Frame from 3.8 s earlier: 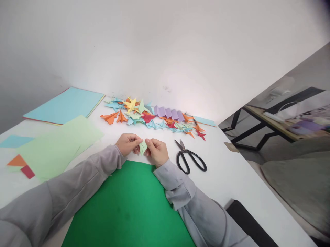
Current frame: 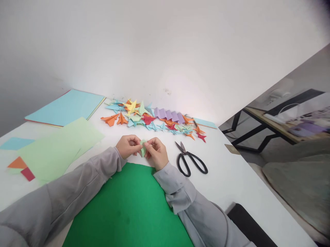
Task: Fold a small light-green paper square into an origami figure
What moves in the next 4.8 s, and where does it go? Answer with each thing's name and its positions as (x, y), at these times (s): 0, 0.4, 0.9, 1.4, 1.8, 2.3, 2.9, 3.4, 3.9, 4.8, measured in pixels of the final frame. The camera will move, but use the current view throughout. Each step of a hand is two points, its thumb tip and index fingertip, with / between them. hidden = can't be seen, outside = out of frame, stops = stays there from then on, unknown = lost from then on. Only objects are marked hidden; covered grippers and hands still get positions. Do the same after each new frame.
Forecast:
left hand: (146, 147)/(139, 146) (140, 146)/(142, 142) (142, 146)/(143, 143) (143, 143)/(143, 142) (140, 139)/(141, 140) (143, 138)/(143, 141) (144, 142)/(142, 140) (141, 137)/(143, 142) (142, 146)/(140, 144) (144, 143)/(140, 142)
right hand: (145, 143)/(148, 145) (149, 147)/(145, 143) (150, 145)/(148, 143) (148, 142)/(148, 141) (146, 141)/(142, 144) (146, 142)/(145, 145) (151, 139)/(148, 143) (151, 139)/(148, 144) (144, 149)/(146, 146) (148, 145)/(145, 144)

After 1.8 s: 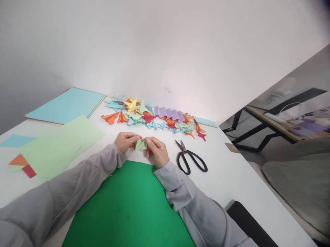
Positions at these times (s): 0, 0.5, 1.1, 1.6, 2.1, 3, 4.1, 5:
left hand: (141, 137)/(141, 138) (143, 136)/(143, 139) (144, 140)/(142, 138) (142, 135)/(143, 140) (142, 144)/(140, 142) (145, 141)/(141, 140) (143, 138)/(141, 138) (143, 142)/(145, 139)
right hand: (147, 139)/(142, 142) (146, 140)/(145, 143) (151, 137)/(149, 141) (151, 137)/(148, 142) (144, 147)/(147, 145) (148, 144)/(145, 142) (144, 143)/(146, 140) (147, 140)/(145, 138)

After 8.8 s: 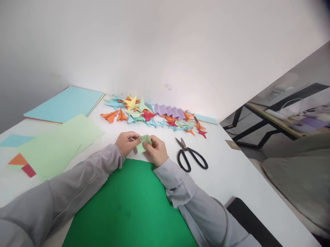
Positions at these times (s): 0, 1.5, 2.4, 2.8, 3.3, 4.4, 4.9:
left hand: (142, 140)/(143, 139) (142, 135)/(140, 146) (142, 137)/(139, 147) (144, 137)/(143, 140) stops

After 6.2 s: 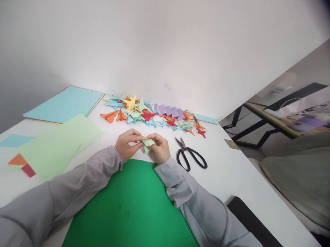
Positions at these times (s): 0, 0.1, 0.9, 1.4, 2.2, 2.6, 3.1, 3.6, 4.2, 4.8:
small light-green origami paper: (148, 145) (149, 145) (147, 146) (145, 147) (146, 145) (145, 145) (147, 146) (144, 148) (141, 152) (143, 151)
left hand: (145, 143)/(148, 141) (145, 143)/(148, 142) (147, 146)/(148, 143) (145, 143)/(145, 143) (148, 148)/(147, 146) (150, 151)/(149, 142) (144, 143)/(147, 141) (147, 143)/(141, 143) (149, 145)/(142, 146) (146, 144)/(149, 144)
right hand: (147, 145)/(147, 139) (148, 145)/(147, 140) (144, 146)/(145, 141) (140, 145)/(141, 143) (139, 147)/(140, 144) (140, 149)/(141, 143) (143, 145)/(144, 142) (138, 147)/(142, 146) (137, 149)/(140, 148) (139, 147)/(141, 145)

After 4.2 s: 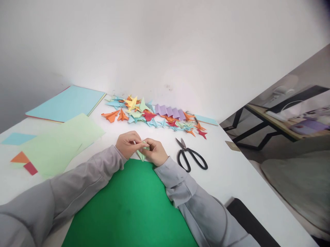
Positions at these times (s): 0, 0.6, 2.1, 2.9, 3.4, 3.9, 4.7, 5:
small light-green origami paper: (142, 152) (144, 151) (144, 152) (144, 151) (144, 149) (146, 147) (144, 141) (143, 140)
left hand: (150, 145)/(143, 146) (146, 144)/(150, 145) (145, 143)/(150, 142) (146, 144)/(150, 146) (136, 134)/(143, 137) (144, 142)/(147, 140) (147, 141)/(145, 139) (146, 139)/(144, 139)
right hand: (137, 149)/(141, 148) (139, 147)/(142, 145) (140, 148)/(142, 144) (140, 148)/(141, 145) (141, 146)/(142, 143) (144, 144)/(145, 142) (148, 138)/(145, 138) (148, 140)/(146, 138)

